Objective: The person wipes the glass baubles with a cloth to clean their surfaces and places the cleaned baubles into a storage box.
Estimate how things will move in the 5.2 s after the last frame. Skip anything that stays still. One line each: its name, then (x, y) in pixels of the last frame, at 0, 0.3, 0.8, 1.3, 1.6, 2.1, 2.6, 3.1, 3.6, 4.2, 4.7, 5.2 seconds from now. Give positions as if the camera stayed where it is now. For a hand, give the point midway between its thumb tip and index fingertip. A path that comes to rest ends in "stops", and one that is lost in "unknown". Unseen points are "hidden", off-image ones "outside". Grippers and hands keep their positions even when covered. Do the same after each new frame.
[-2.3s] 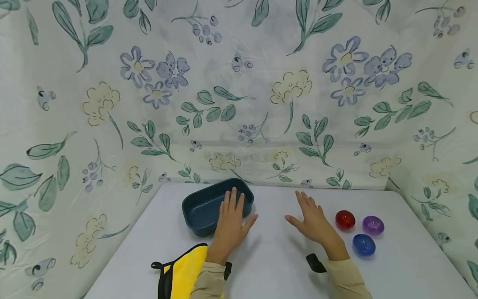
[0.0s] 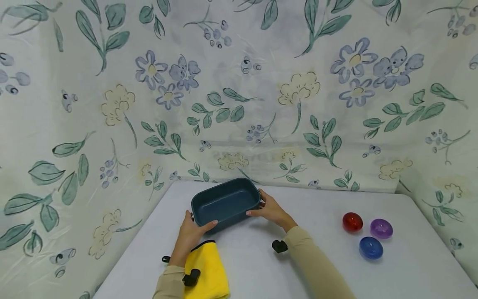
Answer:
dark teal storage box: (226, 204) (226, 205) (230, 204) (236, 204) (242, 204) (250, 204) (260, 204) (267, 204) (273, 206) (277, 209) stops
left hand: (189, 215) (194, 213) (198, 212) (204, 211) (210, 210) (215, 210) (224, 208) (231, 208) (237, 207) (239, 210) stops
right hand: (241, 198) (240, 198) (243, 199) (248, 200) (254, 201) (263, 202) (273, 204) (280, 206) (286, 210) (291, 216) (291, 217) (303, 219)

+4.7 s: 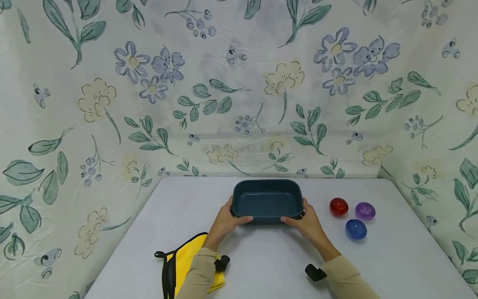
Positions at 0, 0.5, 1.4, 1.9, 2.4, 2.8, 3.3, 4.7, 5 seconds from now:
yellow cloth with black trim: (188, 265) (188, 265) (188, 265) (188, 265) (188, 265) (188, 265) (188, 265) (206, 259) (210, 252)
left hand: (232, 204) (231, 203) (234, 200) (233, 201) (231, 202) (219, 204) (214, 225) (197, 249) (199, 242)
right hand: (281, 206) (292, 207) (344, 214) (343, 218) stops

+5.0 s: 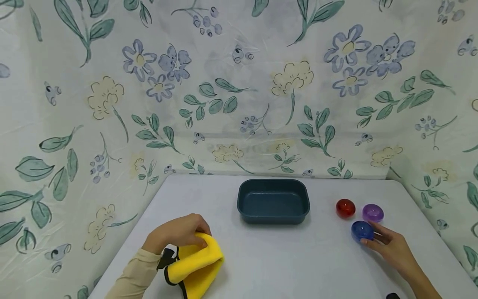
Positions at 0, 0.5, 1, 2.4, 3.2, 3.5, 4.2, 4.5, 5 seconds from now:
yellow cloth with black trim: (196, 263) (213, 245) (223, 231) (253, 211) (260, 209) (263, 211) (264, 215) (264, 214) (260, 214)
blue glass bauble: (362, 232) (362, 231) (360, 231) (313, 201) (279, 205) stops
left hand: (198, 243) (203, 230) (212, 214) (237, 195) (251, 196) (253, 200) (254, 205) (254, 204) (250, 200)
right hand: (349, 228) (348, 228) (346, 226) (302, 198) (270, 202) stops

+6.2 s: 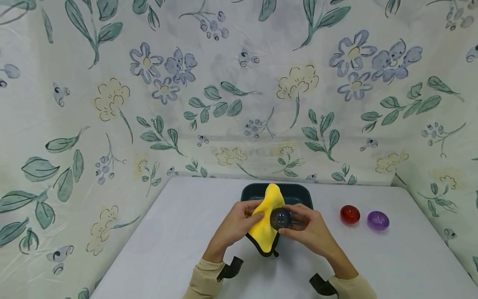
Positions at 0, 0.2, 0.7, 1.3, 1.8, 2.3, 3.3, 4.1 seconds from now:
blue glass bauble: (281, 219) (280, 219) (281, 213) (287, 209) (288, 213) (286, 219) (281, 220) (287, 210)
right hand: (267, 216) (267, 217) (270, 211) (276, 207) (274, 211) (272, 217) (269, 217) (275, 210)

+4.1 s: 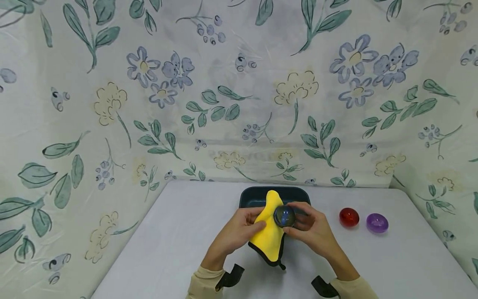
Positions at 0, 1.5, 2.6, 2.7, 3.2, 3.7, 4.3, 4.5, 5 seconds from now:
blue glass bauble: (284, 216) (279, 228) (285, 217) (286, 216) (287, 218) (288, 222) (287, 227) (286, 227) (281, 233)
right hand: (272, 216) (266, 224) (274, 213) (274, 213) (275, 213) (273, 219) (272, 223) (272, 224) (268, 230)

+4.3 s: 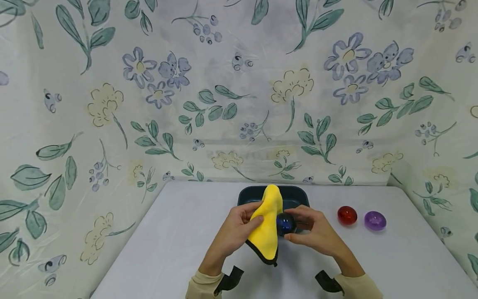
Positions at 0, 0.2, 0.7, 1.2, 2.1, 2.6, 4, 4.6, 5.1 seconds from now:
yellow cloth with black trim: (265, 226) (265, 227) (263, 228) (261, 231) (265, 237) (263, 235) (261, 232) stops
blue glass bauble: (285, 225) (285, 226) (280, 231) (277, 233) (280, 222) (283, 221) (276, 235) (274, 235) (275, 230)
left hand: (253, 208) (252, 209) (253, 211) (252, 214) (254, 218) (254, 217) (252, 217) (253, 220) (253, 221)
right hand: (271, 222) (271, 223) (267, 228) (264, 228) (269, 219) (271, 217) (264, 227) (263, 226) (264, 223)

